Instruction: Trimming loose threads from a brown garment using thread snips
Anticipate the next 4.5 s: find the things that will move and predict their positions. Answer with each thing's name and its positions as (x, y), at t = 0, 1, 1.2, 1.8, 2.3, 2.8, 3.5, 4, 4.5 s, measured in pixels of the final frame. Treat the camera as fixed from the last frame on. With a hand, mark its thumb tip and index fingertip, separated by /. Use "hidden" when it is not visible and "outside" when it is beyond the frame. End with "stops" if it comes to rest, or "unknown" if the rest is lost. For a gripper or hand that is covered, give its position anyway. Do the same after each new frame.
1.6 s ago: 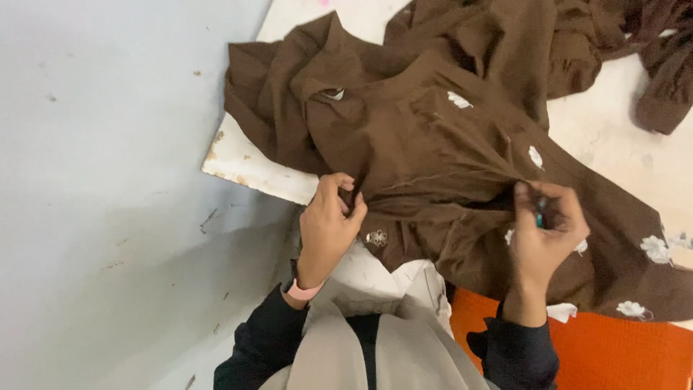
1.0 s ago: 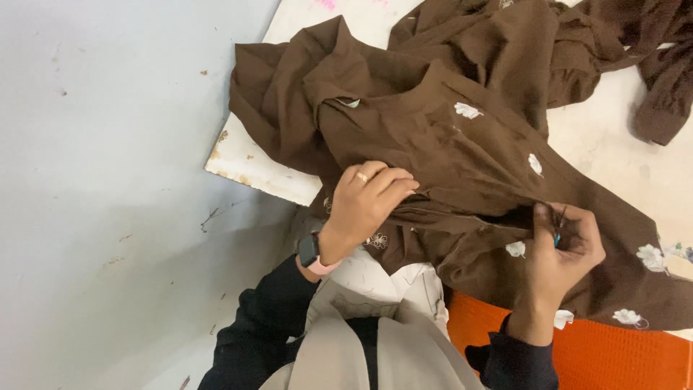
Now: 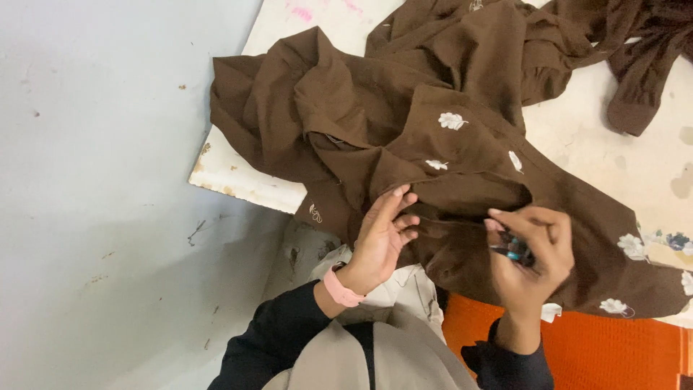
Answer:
brown garment with white embroidered flowers: (444, 168) (442, 165) (444, 167) (450, 157) (459, 178) (455, 177) (453, 177) (510, 171) (478, 182)
teal and black thread snips: (512, 251) (456, 214) (466, 214) (455, 217) (510, 237) (506, 237) (515, 234) (613, 212) outside
left hand: (399, 195)/(406, 188) (396, 201)/(393, 198) (347, 184)/(353, 191) (388, 182)/(385, 151) (466, 242)/(458, 228) (444, 227)/(439, 208) (395, 189)/(389, 171) (333, 124)/(364, 86) (270, 73)/(267, 61)
right hand: (491, 216)/(497, 214) (431, 200)/(435, 187) (442, 205)/(454, 191) (417, 210)/(428, 205) (472, 229)/(477, 236) (476, 230)/(476, 239) (488, 231)/(488, 235) unknown

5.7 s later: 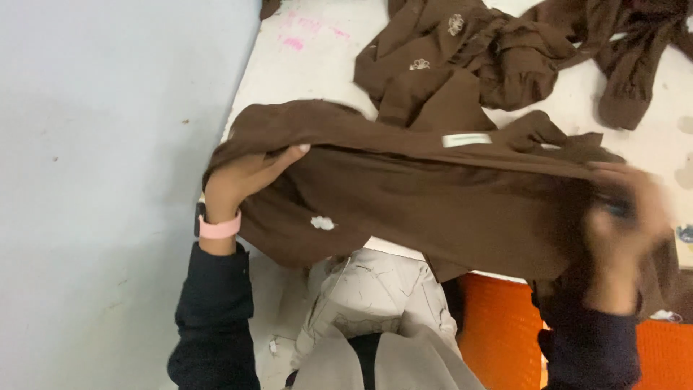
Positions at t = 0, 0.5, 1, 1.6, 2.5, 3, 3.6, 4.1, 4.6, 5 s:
brown garment with white embroidered flowers: (455, 190) (497, 171) (492, 176) (478, 179) (485, 185) (485, 191) stops
teal and black thread snips: (613, 205) (522, 215) (437, 224) (478, 259) (457, 234) (439, 251) (461, 273) (521, 287) (453, 283) (462, 264)
left hand: (302, 146)/(293, 119) (372, 211)/(349, 153) (392, 253)/(390, 162) (383, 209)/(391, 189) (319, 185)/(327, 193) (389, 226)/(393, 201) (394, 246)/(380, 240) (395, 248)/(397, 214) (398, 253)/(395, 213) (388, 243)/(384, 198)
right hand: (611, 200)/(594, 179) (679, 179)/(678, 165) (448, 225)/(432, 207) (451, 252)/(455, 234) (432, 240)/(442, 213) (421, 250)/(421, 238) (426, 258)/(430, 241) (478, 262)/(473, 270) (409, 249)/(412, 241) (424, 261)/(441, 253)

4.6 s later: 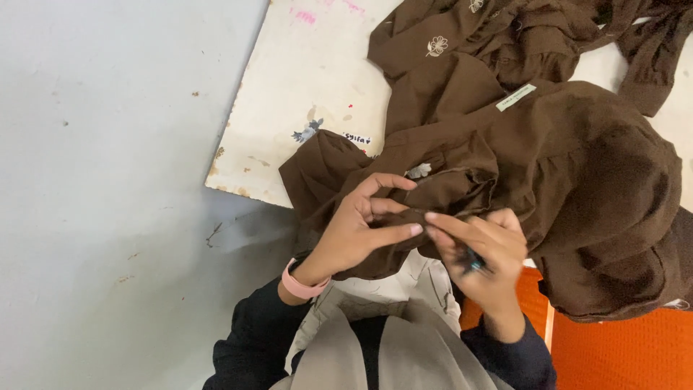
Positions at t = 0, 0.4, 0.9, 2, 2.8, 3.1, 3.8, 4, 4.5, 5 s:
teal and black thread snips: (473, 261) (481, 242) (449, 229) (438, 283) (430, 252) (468, 263) (488, 254) (473, 258) (479, 265) (522, 225)
left hand: (417, 229)/(415, 190) (407, 219)/(403, 175) (412, 223)/(406, 176) (406, 241)/(398, 252) (408, 238)/(398, 252) (403, 245)/(405, 264) (397, 245)/(405, 269) (399, 247)/(406, 269) (405, 267)/(409, 281) (439, 244)/(429, 205)
right hand: (427, 227)/(431, 218) (441, 239)/(460, 231) (441, 224)/(445, 224) (450, 272)/(418, 249) (437, 251)/(439, 241) (442, 261)/(461, 241) (466, 253)/(487, 255) (452, 256)/(473, 258) (456, 258)/(479, 270) (500, 225)/(517, 205)

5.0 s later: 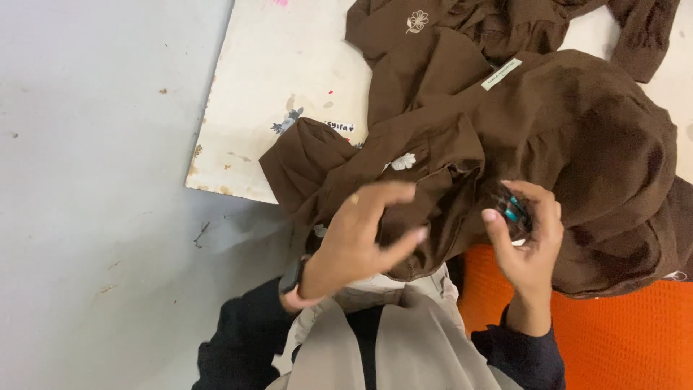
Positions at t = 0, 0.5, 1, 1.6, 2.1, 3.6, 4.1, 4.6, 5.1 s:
brown garment with white embroidered flowers: (493, 157) (505, 164) (502, 162) (497, 153) (501, 151) (502, 167) (487, 172) (492, 156) (529, 144)
teal and black thread snips: (511, 209) (483, 201) (465, 192) (468, 189) (486, 188) hidden (573, 198) outside outside
left hand: (425, 235)/(413, 195) (427, 184)/(417, 149) (430, 190)/(420, 155) (405, 168)/(409, 160) (393, 158)/(390, 146) (320, 178)/(335, 184) (227, 122)/(238, 110) (268, 86)/(280, 90) (368, 60)/(367, 69)
right hand: (489, 210)/(506, 189) (467, 202)/(481, 193) (462, 191)/(467, 187) (437, 194)/(463, 170) (476, 183)/(492, 172) (451, 192)/(452, 211) (547, 166)/(555, 174) (681, 101)/(679, 118) outside

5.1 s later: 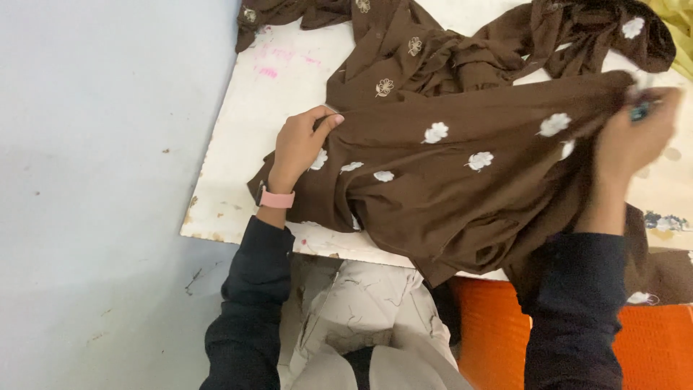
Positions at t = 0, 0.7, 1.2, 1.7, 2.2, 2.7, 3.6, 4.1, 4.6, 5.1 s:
brown garment with white embroidered flowers: (487, 179) (457, 161) (452, 160) (449, 165) (469, 153) (463, 149) (465, 155) (453, 168) (467, 159) (507, 144)
teal and black thread snips: (641, 108) (482, 119) (491, 104) (470, 97) (387, 129) (389, 132) (397, 140) (484, 101) (504, 96) (467, 126)
left hand: (339, 116)/(340, 122) (349, 119)/(348, 136) (340, 120)/(333, 122) (350, 124)/(349, 119) (367, 137)/(363, 129) (357, 130)/(357, 131) (361, 133)/(361, 137) (376, 139)/(377, 136) (390, 103)/(402, 111) (402, 112)/(400, 115)
right hand: (638, 101)/(643, 100) (455, 110)/(458, 84) (466, 99)/(467, 106) (455, 92)/(475, 72) (386, 135)/(386, 119) (383, 137)/(382, 126) (382, 144)/(384, 136) (465, 91)/(466, 100) (482, 87)/(483, 95) (448, 120)/(454, 130)

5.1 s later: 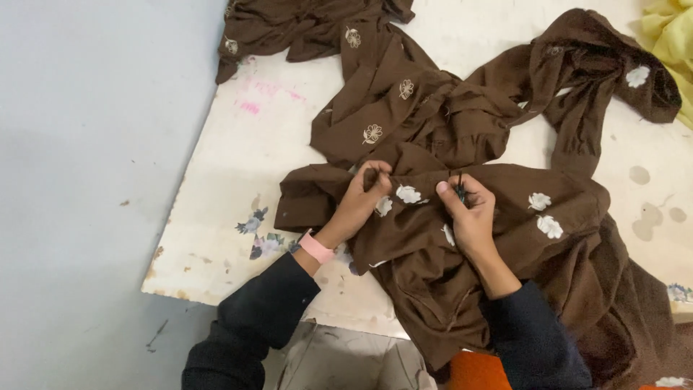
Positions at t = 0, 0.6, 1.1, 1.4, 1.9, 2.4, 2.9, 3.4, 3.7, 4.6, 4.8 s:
brown garment with white embroidered flowers: (504, 217) (496, 221) (497, 220) (503, 223) (503, 225) (501, 226) (505, 226) (502, 229) stops
teal and black thread snips: (460, 190) (422, 217) (429, 199) (429, 187) (418, 194) (418, 197) (462, 192) (426, 197) (425, 194) (418, 195) (415, 195)
left hand: (389, 174)/(388, 171) (407, 204)/(376, 197) (393, 182)/(363, 188) (393, 185)/(364, 193) (394, 191)/(365, 195) (396, 192)/(367, 195) (403, 193)/(377, 196) (399, 200)/(375, 199) (401, 204)/(378, 199) stops
right hand: (440, 182)/(446, 192) (423, 206)/(415, 196) (416, 201)/(424, 187) (425, 188)/(429, 176) (420, 191)/(417, 182) (419, 197)/(419, 184) (445, 178)/(451, 176) (415, 199)/(423, 187) (418, 196)/(423, 185) (417, 199)/(424, 188) (420, 198)/(424, 191)

